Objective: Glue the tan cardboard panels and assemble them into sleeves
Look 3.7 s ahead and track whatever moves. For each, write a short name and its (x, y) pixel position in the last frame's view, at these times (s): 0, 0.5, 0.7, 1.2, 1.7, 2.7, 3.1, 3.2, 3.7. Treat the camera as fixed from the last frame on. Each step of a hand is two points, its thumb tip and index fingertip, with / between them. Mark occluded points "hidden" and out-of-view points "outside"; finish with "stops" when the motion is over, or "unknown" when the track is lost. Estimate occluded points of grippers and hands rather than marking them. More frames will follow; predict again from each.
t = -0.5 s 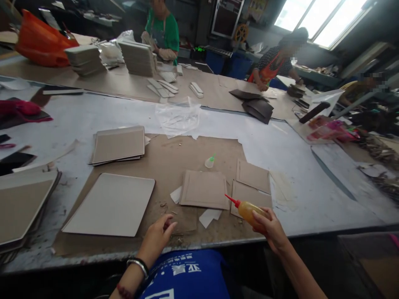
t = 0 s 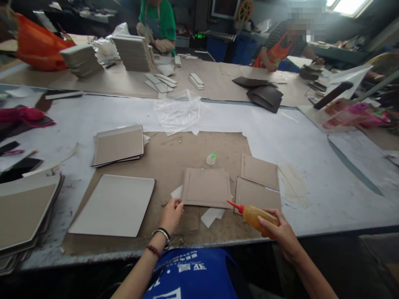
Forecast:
glue bottle with red nozzle: (257, 218) (236, 216) (232, 215) (217, 193) (209, 178) (214, 201) (216, 212) (220, 214) (241, 222)
left hand: (181, 203)/(181, 201) (182, 205)/(182, 201) (184, 209)/(183, 202) (185, 204)/(182, 203) (184, 204)/(182, 203) (185, 207)/(183, 205) (184, 210)/(183, 209) stops
right hand: (258, 216)/(262, 212) (238, 215)/(242, 211) (235, 215)/(238, 210) (217, 194)/(223, 189) (208, 179)/(214, 174) (214, 203)/(218, 196) (216, 215)/(220, 207) (221, 216)/(224, 208) (242, 223)/(246, 219)

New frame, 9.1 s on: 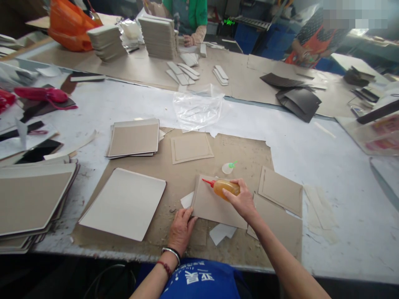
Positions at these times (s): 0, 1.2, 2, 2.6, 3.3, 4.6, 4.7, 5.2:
glue bottle with red nozzle: (224, 189) (224, 218) (247, 233) (277, 247) (274, 209) (274, 207) (273, 208) (264, 228)
right hand: (225, 191)/(230, 185) (225, 220)/(228, 212) (249, 237)/(252, 228) (278, 250)/(282, 243) (274, 210)/(280, 206) (273, 207)/(279, 204) (274, 209)/(279, 206) (275, 228)/(270, 224)

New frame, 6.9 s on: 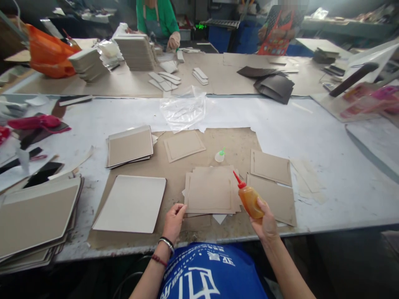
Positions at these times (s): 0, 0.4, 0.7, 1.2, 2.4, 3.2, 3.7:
glue bottle with red nozzle: (250, 201) (274, 213) (300, 218) (300, 217) (290, 214) (261, 210) (252, 190)
tan cardboard panel: (210, 192) (212, 190) (221, 144) (233, 139) stops
tan cardboard panel: hidden hidden (214, 192) (214, 192) (201, 167) (226, 179) (226, 179)
left hand: (188, 206)/(186, 211) (185, 198)/(183, 198) (204, 150)/(198, 152) (205, 147)/(203, 148) (168, 179)/(169, 174) (190, 175)/(190, 173) (210, 191)/(203, 178)
right hand: (257, 199)/(257, 198) (285, 210)/(278, 205) (312, 216)/(304, 209) (313, 215)/(302, 210) (303, 213)/(296, 205) (268, 205)/(268, 201) (255, 186)/(258, 184)

